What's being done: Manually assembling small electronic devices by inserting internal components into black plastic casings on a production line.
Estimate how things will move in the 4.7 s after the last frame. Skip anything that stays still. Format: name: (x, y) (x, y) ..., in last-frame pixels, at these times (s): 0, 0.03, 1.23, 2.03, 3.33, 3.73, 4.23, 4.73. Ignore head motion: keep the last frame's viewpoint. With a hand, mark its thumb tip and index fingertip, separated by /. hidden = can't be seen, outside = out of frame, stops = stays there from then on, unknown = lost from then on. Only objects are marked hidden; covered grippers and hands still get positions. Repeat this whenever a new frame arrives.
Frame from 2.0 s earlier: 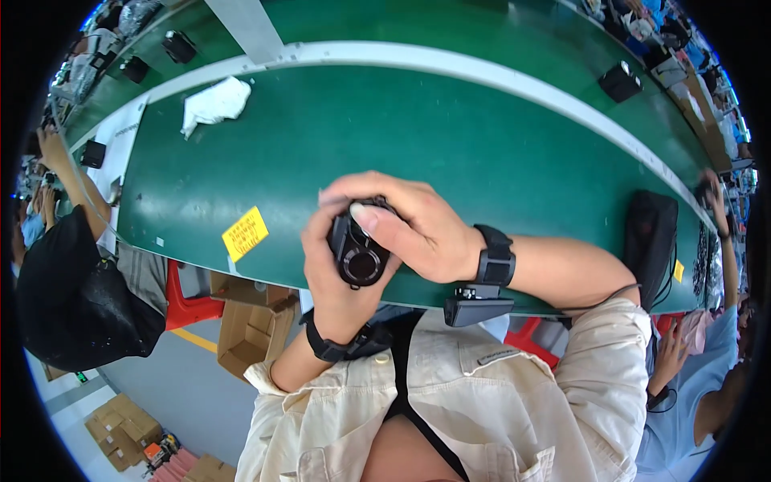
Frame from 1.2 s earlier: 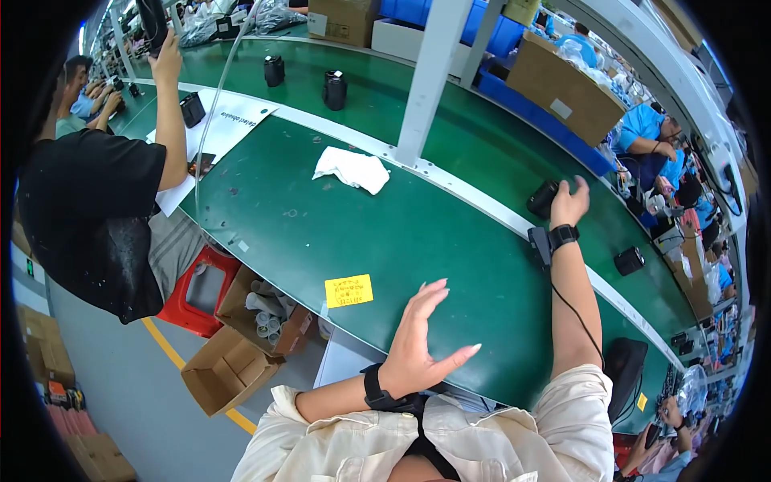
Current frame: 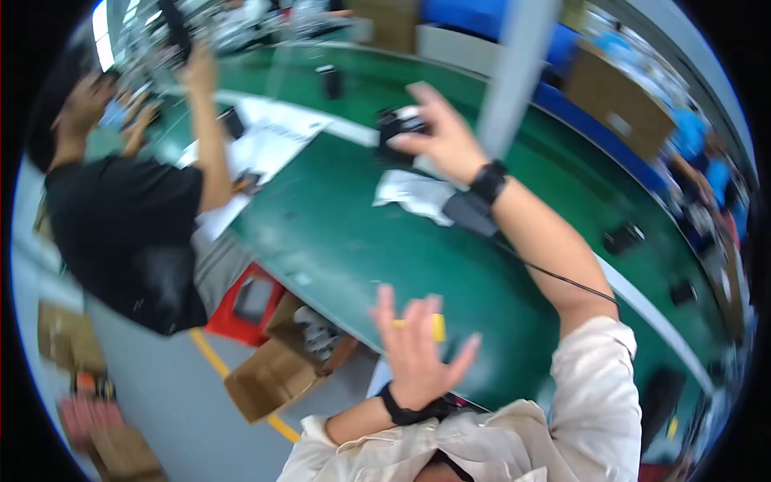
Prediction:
black plastic device casing: (400, 135) (403, 151) (481, 346) (502, 359) (500, 358) (502, 356) (498, 365) (494, 370)
left hand: (472, 337)/(437, 297) (466, 336)/(425, 296) (502, 357)/(479, 306) (503, 358)/(498, 324) (516, 377)/(501, 326) (517, 377)/(504, 325) (519, 384)/(505, 332) (512, 380)/(499, 336)
right hand: (404, 140)/(413, 98) (401, 161)/(398, 117) (535, 350)/(536, 315) (526, 354)/(529, 352) (527, 332)/(503, 325) (519, 342)/(507, 328) (530, 350)/(500, 326) (527, 356)/(497, 343)

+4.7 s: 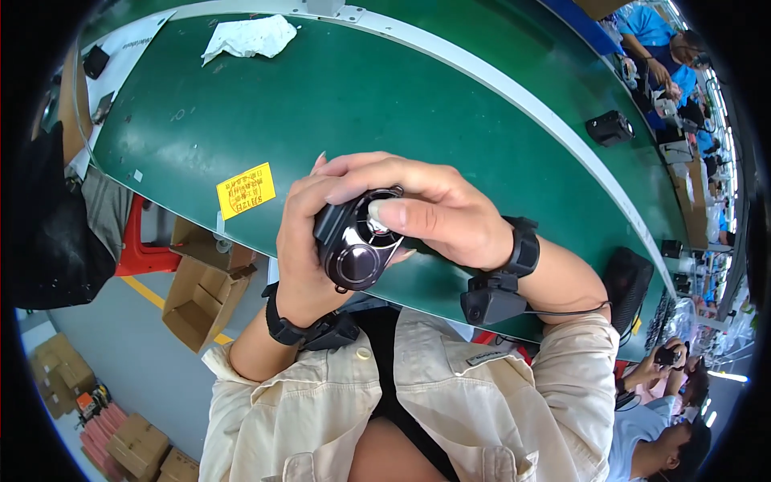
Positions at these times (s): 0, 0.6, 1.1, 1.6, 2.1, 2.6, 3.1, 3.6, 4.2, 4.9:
black plastic device casing: (359, 237) (352, 239) (424, 118) (507, 42) (544, 66) stops
black plastic device casing: outside outside outside outside outside outside (192, 73) (390, 134) (368, 196) (343, 197)
left hand: (399, 251)/(348, 183) (394, 243)/(352, 181) (345, 238)/(268, 131) (233, 154)/(167, 126) (241, 162)/(171, 128) (255, 153)/(186, 121) (252, 156)/(157, 121) (361, 218)/(292, 125) (398, 256)/(333, 125) (377, 223)/(322, 138)
right hand: (382, 209)/(329, 192) (372, 233)/(337, 216) (453, 80)/(418, 86) (529, 12)/(532, 16) outside outside (193, 111)/(173, 1) (384, 183)/(383, 59) (372, 244)/(341, 138) (360, 229)/(350, 176)

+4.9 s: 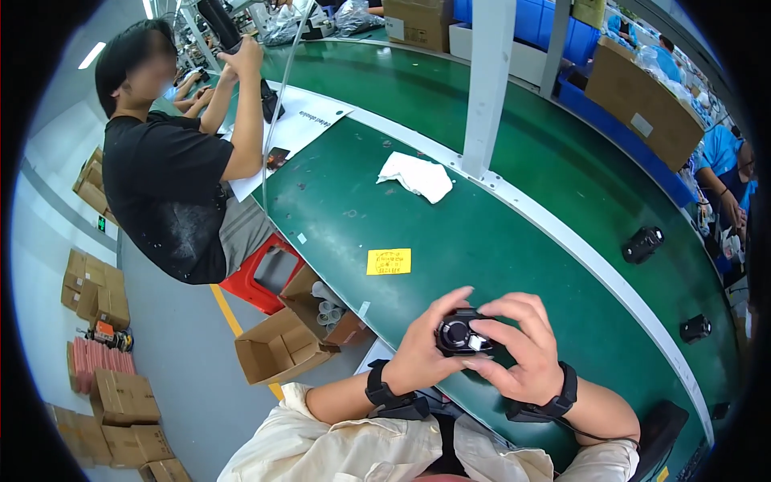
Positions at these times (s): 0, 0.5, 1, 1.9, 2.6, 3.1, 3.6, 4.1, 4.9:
black plastic device casing: (464, 334) (468, 329) (474, 325) (461, 325) (463, 329) (460, 331) (459, 334) (483, 332) (457, 324)
left hand: (480, 360)/(463, 285) (481, 351)/(472, 297) (486, 348)/(472, 291) (474, 350)/(449, 293) (474, 352)/(451, 297) (473, 353)/(448, 298) (471, 360)/(447, 305) (489, 353)/(472, 302) (472, 351)/(447, 296)
right hand: (471, 360)/(479, 324) (484, 343)/(489, 328) (500, 320)/(504, 309) (492, 313)/(496, 310) (492, 316)/(500, 315) (486, 315)/(495, 314) (472, 322)/(459, 309) (496, 318)/(480, 308) (496, 292)/(460, 287)

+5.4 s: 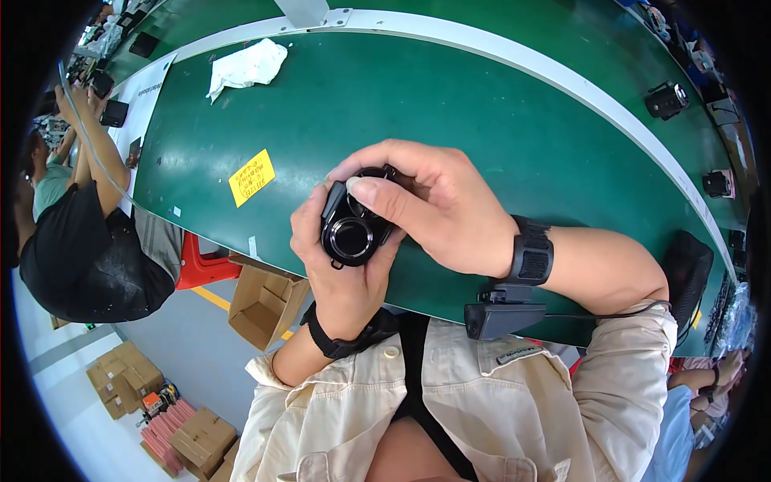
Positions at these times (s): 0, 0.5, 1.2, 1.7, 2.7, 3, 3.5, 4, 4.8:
black plastic device casing: (359, 218) (350, 205) (372, 179) outside (587, 17) stops
left hand: (400, 234)/(314, 190) (392, 224)/(306, 180) (405, 205)/(330, 154) (401, 184)/outside (209, 62)/(185, 61) (208, 61)/(187, 59) (213, 67)/(190, 63) (208, 73)/(184, 66) (181, 80)/(161, 83)
right hand: (361, 187)/(337, 178) (356, 180)/(319, 176) (359, 216)/(341, 149) outside (129, 130)/(108, 137) (120, 338)/(119, 324) (144, 89)/(143, 75) (174, 39)/(156, 17) (154, 20)/(162, 11)

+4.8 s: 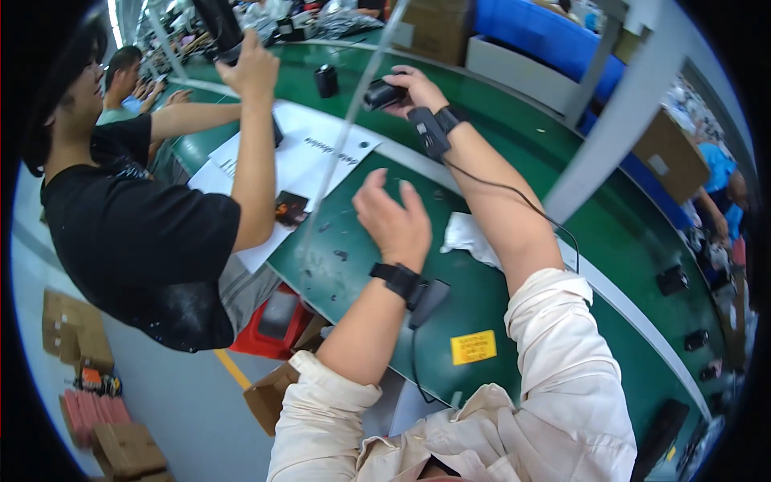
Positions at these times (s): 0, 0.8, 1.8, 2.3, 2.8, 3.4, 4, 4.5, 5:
black plastic device casing: (384, 94) (595, 393) (517, 374) stops
left hand: (406, 188)/(383, 171) (540, 362)/(523, 290) (515, 378)/(504, 357) (515, 376)/(501, 350) (519, 377)/(504, 354) (518, 378)/(501, 357) stops
right hand: (383, 77)/(387, 71) (593, 388)/(586, 291) (545, 374)/(553, 372) (532, 360)/(541, 363) (541, 362)/(515, 358) (540, 359)/(521, 336) (545, 367)/(541, 356) (541, 371)/(541, 359) (539, 374)/(536, 359)

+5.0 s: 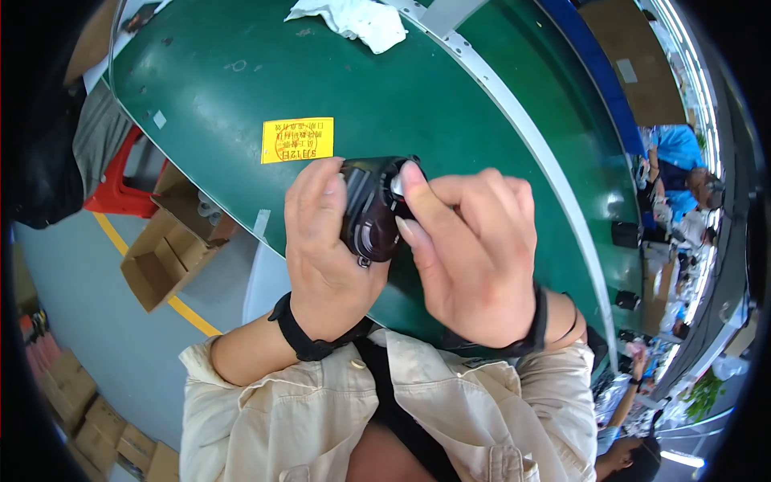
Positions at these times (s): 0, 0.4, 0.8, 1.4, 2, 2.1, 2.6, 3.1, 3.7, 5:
black plastic device casing: (377, 207) (364, 214) (385, 224) (389, 228) (381, 227) (382, 224) (380, 230) (373, 232) (389, 233) (343, 213)
left hand: (386, 220)/(344, 174) (385, 242)/(331, 171) (383, 247)/(350, 183) (388, 248)/(358, 191) (380, 246)/(348, 194) (383, 245)/(352, 194) (382, 250)/(344, 202) (382, 251)/(347, 199) (395, 247)/(360, 204) (367, 222)/(319, 167)
right hand: (421, 217)/(415, 182) (428, 219)/(423, 181) (423, 224)/(420, 189) (421, 230)/(421, 199) (405, 191)/(384, 160) (381, 198)/(355, 161) (387, 180)/(348, 173) (374, 197)/(344, 188) (385, 201)/(361, 200) (388, 140)/(303, 168)

